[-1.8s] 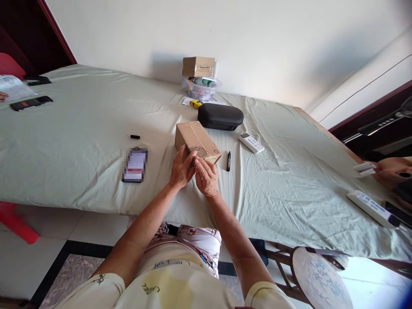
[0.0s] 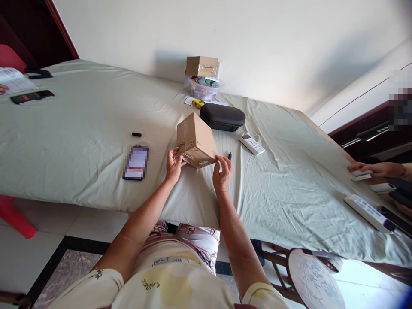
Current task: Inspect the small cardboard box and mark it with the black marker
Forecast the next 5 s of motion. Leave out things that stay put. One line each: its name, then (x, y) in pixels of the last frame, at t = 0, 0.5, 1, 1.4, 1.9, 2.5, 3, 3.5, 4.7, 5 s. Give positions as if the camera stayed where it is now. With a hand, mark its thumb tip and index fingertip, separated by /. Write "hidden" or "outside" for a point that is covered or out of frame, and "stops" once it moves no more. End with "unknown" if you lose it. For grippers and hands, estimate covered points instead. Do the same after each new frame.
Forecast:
small brown cardboard box with scribbles: (196, 141) (199, 144) (198, 143) (197, 142) (198, 141) (200, 139) (204, 141) (200, 140) (203, 142) (203, 146)
left hand: (182, 153)/(178, 149) (181, 161)/(181, 156) (188, 159)/(181, 145) (183, 156)/(182, 147) (185, 156)/(181, 149) (187, 157)/(181, 151) (188, 156)/(182, 152) (182, 153)/(178, 148) (197, 164)/(177, 142) (191, 163)/(178, 142)
right hand: (218, 162)/(215, 156) (220, 162)/(217, 158) (212, 161)/(211, 159) (211, 162)/(209, 160) (217, 160)/(216, 156) (210, 161)/(219, 152) (198, 167)/(204, 157) (206, 163)/(214, 153) (197, 170)/(191, 158) (209, 165)/(215, 151)

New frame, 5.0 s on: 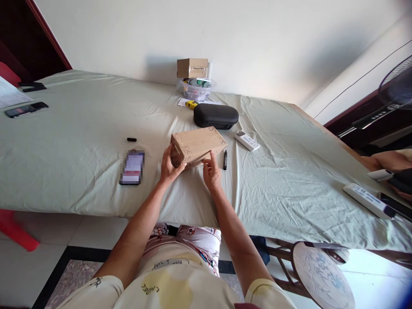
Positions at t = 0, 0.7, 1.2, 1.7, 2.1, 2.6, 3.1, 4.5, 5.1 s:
left hand: (186, 163)/(172, 144) (180, 158)/(169, 143) (177, 155)/(171, 144) (188, 161)/(169, 149) (189, 162)/(168, 151) (174, 157)/(168, 150) (167, 159)/(167, 157) (171, 164)/(170, 152) (170, 165)/(168, 152)
right hand: (205, 164)/(209, 150) (218, 160)/(220, 151) (217, 159)/(218, 157) (199, 162)/(213, 160) (198, 161)/(212, 161) (212, 162)/(209, 164) (209, 167)/(207, 168) (216, 155)/(215, 148) (221, 155)/(219, 148)

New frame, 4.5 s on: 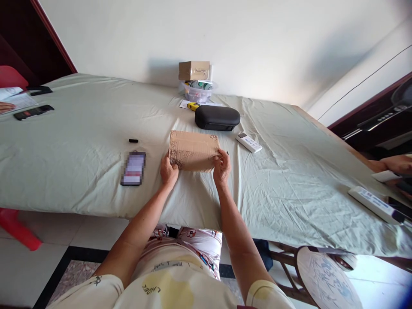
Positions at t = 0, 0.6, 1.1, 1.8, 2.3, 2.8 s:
black marker: hidden hidden (226, 159) (243, 162) (232, 168) (231, 167)
right hand: (217, 157)/(216, 150) (222, 157)/(219, 149) (219, 165)/(219, 163) (244, 163)/(240, 159) (225, 163)/(221, 164) (226, 163)/(223, 164)

